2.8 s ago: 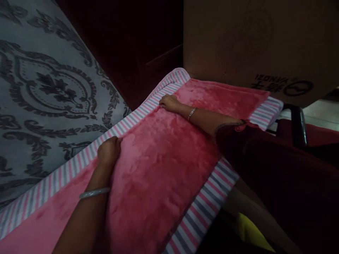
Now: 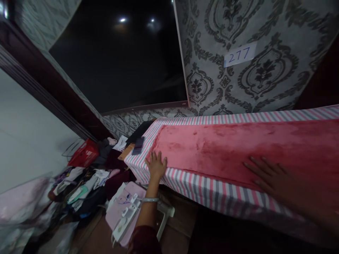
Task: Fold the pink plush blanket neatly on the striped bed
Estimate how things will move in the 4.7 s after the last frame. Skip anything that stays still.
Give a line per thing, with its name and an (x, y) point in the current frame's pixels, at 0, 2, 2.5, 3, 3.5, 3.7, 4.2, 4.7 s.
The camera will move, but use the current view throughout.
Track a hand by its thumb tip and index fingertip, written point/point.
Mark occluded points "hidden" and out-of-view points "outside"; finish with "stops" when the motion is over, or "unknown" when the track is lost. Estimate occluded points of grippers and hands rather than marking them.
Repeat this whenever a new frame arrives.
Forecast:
pink plush blanket: (241, 150) hidden outside outside outside (338, 147) (336, 150) outside
right hand: (258, 183)/(248, 165) (294, 194)/(285, 170) (287, 192)/(280, 170) (286, 189)/(278, 169) (249, 133)/(247, 125) (235, 133)/(234, 122) (255, 134)/(251, 124) (256, 132)/(252, 124)

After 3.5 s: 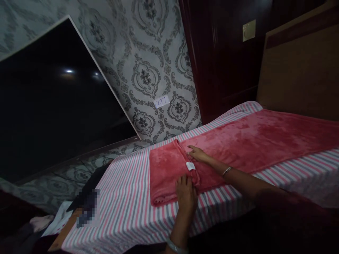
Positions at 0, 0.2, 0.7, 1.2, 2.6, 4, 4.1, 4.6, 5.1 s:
pink plush blanket: (225, 148) (223, 147) (224, 148) (226, 148) (219, 153) stops
left hand: (191, 188)/(193, 180) (190, 187)/(193, 178) (201, 185)/(204, 176) (203, 185)/(206, 175) (178, 184)/(172, 173) (168, 155)/(167, 151) (168, 155)/(167, 150) (170, 153)/(167, 149) (175, 174)/(172, 165)
right hand: (187, 152)/(185, 146) (180, 155)/(177, 146) (191, 151)/(187, 144) (191, 149)/(187, 144) (179, 151)/(181, 144) (169, 154)/(168, 150) (171, 154)/(170, 149) (180, 149)/(181, 143) (176, 174)/(173, 164)

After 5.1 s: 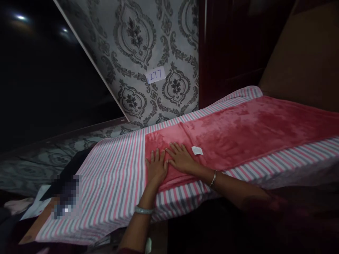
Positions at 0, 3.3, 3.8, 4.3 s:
pink plush blanket: (220, 140) (195, 140) (195, 150) (187, 152)
left hand: (167, 160)/(164, 151) (123, 144)/(123, 144) (129, 158)/(127, 159) (114, 158)/(111, 154)
right hand: (168, 161)/(165, 150) (170, 169)/(160, 158) (167, 185)/(157, 178) (150, 193)/(140, 181)

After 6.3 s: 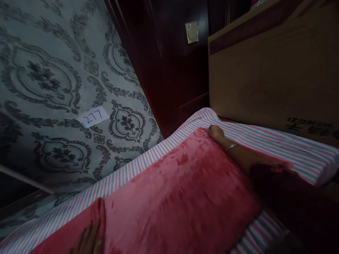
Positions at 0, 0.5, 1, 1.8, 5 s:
pink plush blanket: (164, 201) (156, 203) (157, 198) (175, 193) (157, 227)
right hand: (206, 130)/(208, 131) (222, 139)/(230, 140) (241, 149)/(240, 147) (204, 129)/(206, 129) unknown

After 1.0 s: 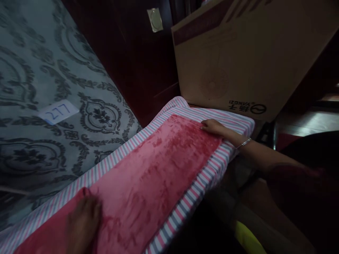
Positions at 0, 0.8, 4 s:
pink plush blanket: (140, 180) (155, 173) (140, 199)
left hand: (101, 199)/(103, 192) (115, 161)/(118, 165) (92, 211)/(89, 201)
right hand: (200, 128)/(201, 127) (175, 116)/(177, 117) unknown

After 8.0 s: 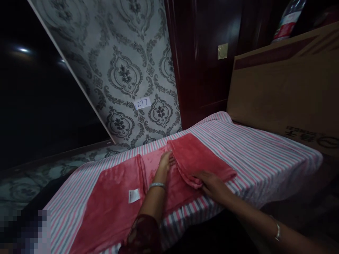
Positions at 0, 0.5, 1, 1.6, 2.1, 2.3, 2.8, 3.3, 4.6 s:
pink plush blanket: (158, 182) (155, 182) (153, 184) (152, 184) (154, 183) (153, 183) (152, 183) (154, 189) (153, 183)
left hand: (171, 150)/(170, 151) (168, 148)/(161, 141) unknown
right hand: (203, 185)/(189, 176) (190, 187)/(176, 179) (186, 194)/(172, 186) (177, 204)/(170, 196) (174, 191)/(167, 175) (175, 195)/(166, 178) (174, 147)/(171, 142) (177, 149)/(177, 144) (188, 166)/(185, 157)

